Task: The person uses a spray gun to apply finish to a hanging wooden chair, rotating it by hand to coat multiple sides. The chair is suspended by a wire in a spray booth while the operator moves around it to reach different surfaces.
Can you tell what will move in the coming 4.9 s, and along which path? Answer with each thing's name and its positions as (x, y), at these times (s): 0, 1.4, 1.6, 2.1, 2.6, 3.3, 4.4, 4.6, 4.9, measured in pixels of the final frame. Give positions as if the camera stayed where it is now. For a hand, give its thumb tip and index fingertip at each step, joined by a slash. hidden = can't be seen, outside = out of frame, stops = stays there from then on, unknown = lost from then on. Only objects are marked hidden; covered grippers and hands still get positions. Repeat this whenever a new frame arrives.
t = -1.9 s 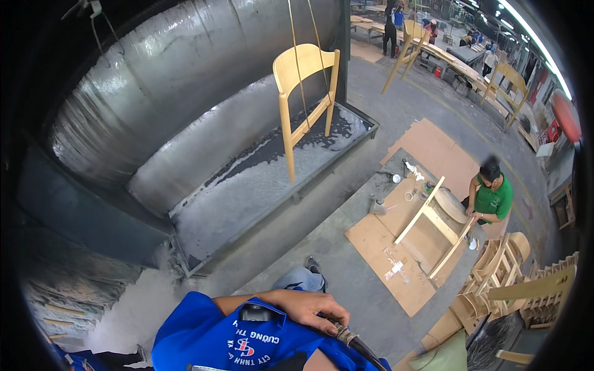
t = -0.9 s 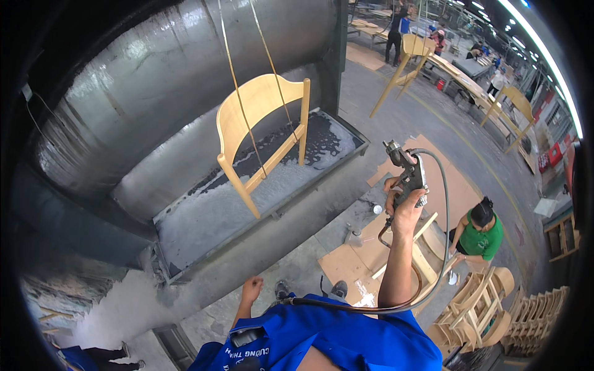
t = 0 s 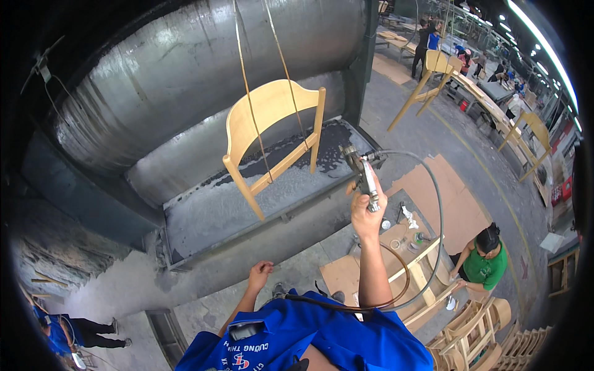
metal spray gun with hoses: (364, 176) (363, 169) (364, 172) (375, 177) (355, 191) (376, 207) (383, 211) (384, 222) (404, 205)
left hand: (268, 266)/(271, 264) (367, 220)/(381, 218) (369, 220)/(382, 219) (341, 226)/(347, 209) (260, 324)/(257, 327) (262, 283)/(265, 281) (274, 275)/(277, 274) (271, 265)/(274, 263) (260, 231)/(263, 229)
right hand: (360, 194)/(364, 162) (358, 193)/(364, 170) (358, 192)/(363, 170) (364, 188)/(376, 162) (372, 207)/(348, 182) (392, 216)/(367, 200) (389, 221)/(378, 204) (404, 223)/(376, 221) (414, 214)/(393, 220)

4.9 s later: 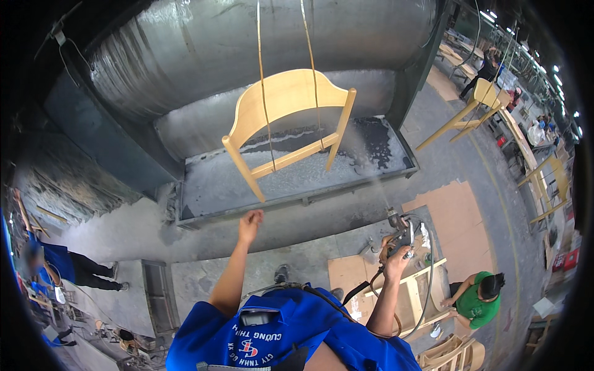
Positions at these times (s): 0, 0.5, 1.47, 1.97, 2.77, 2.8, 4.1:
light wooden chair back frame: (285, 93) (285, 93) (266, 102) (269, 119) (259, 114) (259, 114) (234, 113)
metal spray gun with hoses: (401, 233) (393, 236) (331, 283) (327, 287) (327, 292) (327, 292) (297, 292)
left hand: (257, 215)/(261, 213) (244, 174)/(236, 166) (216, 165)/(220, 160) (211, 160)/(202, 152) (205, 155)/(203, 151) (205, 154)/(203, 150) (179, 225)/(182, 224)
right hand: (407, 245)/(386, 244) (407, 254)/(384, 240) (338, 294)/(334, 280) (330, 296)/(326, 284) (333, 298)/(327, 288) (333, 298)/(327, 288) (295, 293)/(295, 290)

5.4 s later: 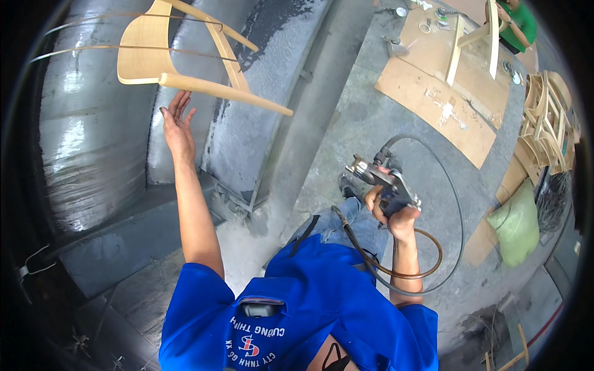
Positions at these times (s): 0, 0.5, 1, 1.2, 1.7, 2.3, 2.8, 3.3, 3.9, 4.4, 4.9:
light wooden chair back frame: (146, 45) (139, 62) (142, 56) (144, 51) (134, 75) (141, 80) (115, 89) (138, 102) (166, 103) stops
metal spray gun with hoses: (384, 183) (379, 151) (377, 135) (398, 136) (416, 165) (405, 178) (413, 170) (398, 122) (355, 154) (394, 108) (382, 76)
left hand: (160, 108)/(181, 91) (155, 124)/(173, 110) (170, 102)/(188, 89) (201, 83)/(209, 72) (232, 65)/(234, 55) (230, 60)/(241, 56) (216, 70)/(214, 77) (203, 106)/(200, 111) (212, 100)/(214, 108) (218, 100)/(219, 107) (227, 107)/(226, 111)
right hand: (415, 210)/(374, 168) (396, 156)/(365, 145) (379, 134)/(376, 145) (404, 137)/(392, 136) (427, 167)/(415, 161) (414, 180)/(403, 178) (422, 172)/(411, 168) (413, 133)/(398, 118) (392, 164)/(358, 145) (458, 128)/(387, 84) (443, 85)/(364, 52)

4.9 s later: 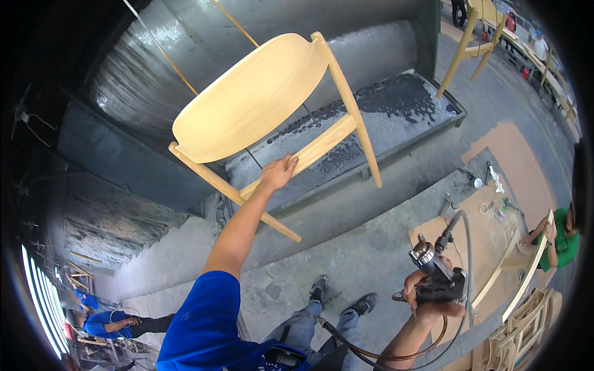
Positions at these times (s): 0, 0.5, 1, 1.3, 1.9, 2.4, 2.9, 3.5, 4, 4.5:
light wooden chair back frame: (253, 100) (241, 99) (238, 98) (244, 103) (243, 105) (237, 103) (235, 101) (235, 104) (228, 109) (220, 116)
metal spray gun with hoses: (435, 275) (431, 230) (422, 230) (405, 245) (371, 278) (364, 299) (401, 270) (418, 237) (378, 278) (351, 309)
left hand: (296, 159)/(291, 158) (292, 162)/(287, 161) (289, 159)/(285, 159) (289, 159)/(284, 160) (289, 157)/(284, 159) (290, 152)/(284, 156) (288, 159)/(283, 162) (285, 166)/(281, 170) (283, 165)/(280, 171) (282, 159)/(278, 168)
right hand: (465, 316)/(441, 243) (416, 233)/(425, 232) (405, 237)/(419, 235) (387, 269)/(398, 249) (362, 314)/(374, 284) (374, 326)/(372, 298) (420, 297)/(394, 271) (438, 260)/(401, 246) (380, 311)/(377, 285) (339, 328)/(351, 308)

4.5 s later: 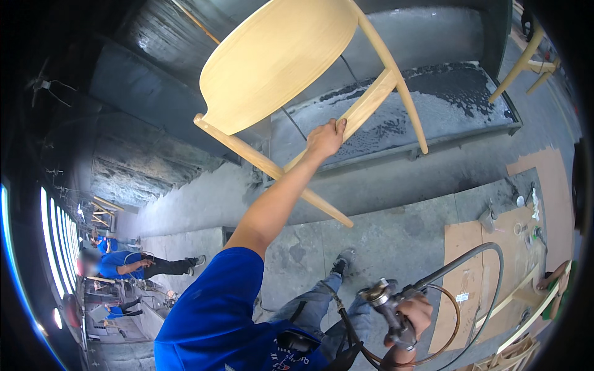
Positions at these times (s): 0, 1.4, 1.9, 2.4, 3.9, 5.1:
light wooden chair back frame: (278, 61) (266, 63) (265, 63) (261, 67) (246, 74) (236, 62)
metal spray gun with hoses: (391, 313) (359, 324) (403, 305) (362, 318) (458, 272) (318, 264)
left hand: (344, 120)/(336, 129) (332, 116)/(322, 125) (329, 116)/(320, 123) (326, 110)/(317, 119) (296, 140)/(292, 138) (284, 114)/(282, 109)
right hand: (372, 332)/(390, 311) (355, 345)/(367, 316) (399, 320)/(401, 299) (347, 336)/(365, 312) (465, 323)/(469, 247) (305, 309)/(327, 252)

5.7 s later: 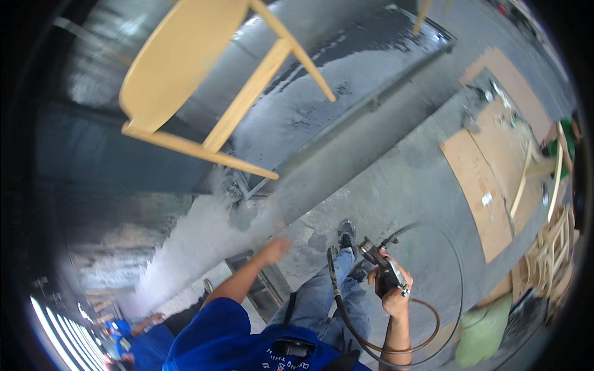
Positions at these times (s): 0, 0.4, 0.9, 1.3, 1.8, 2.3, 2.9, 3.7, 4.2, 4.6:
light wooden chair back frame: (182, 58) (182, 58) (182, 58) (182, 58) (182, 58) (182, 58) (182, 58) (190, 103) (183, 134) (180, 141)
metal spray gun with hoses: (383, 268) (332, 297) (299, 297) (322, 226) (300, 186) (292, 171) (310, 170) (337, 265) (292, 233) (285, 233)
left hand: (285, 248)/(288, 244) (276, 314)/(275, 310) (260, 290)/(262, 291) (248, 281)/(251, 283) (253, 271)/(256, 274) (248, 265)/(251, 268) (224, 206)/(228, 203) (243, 166)/(228, 148) (250, 192)/(231, 173) (252, 202)/(230, 183)
right hand: (395, 288)/(377, 253) (322, 311)/(335, 307) (294, 315)/(303, 282) (324, 229)/(318, 221) (314, 179)/(303, 198) (304, 162)/(297, 191) (312, 161)/(312, 177) (327, 267)/(326, 277) (282, 239)/(304, 241) (276, 240)/(299, 239)

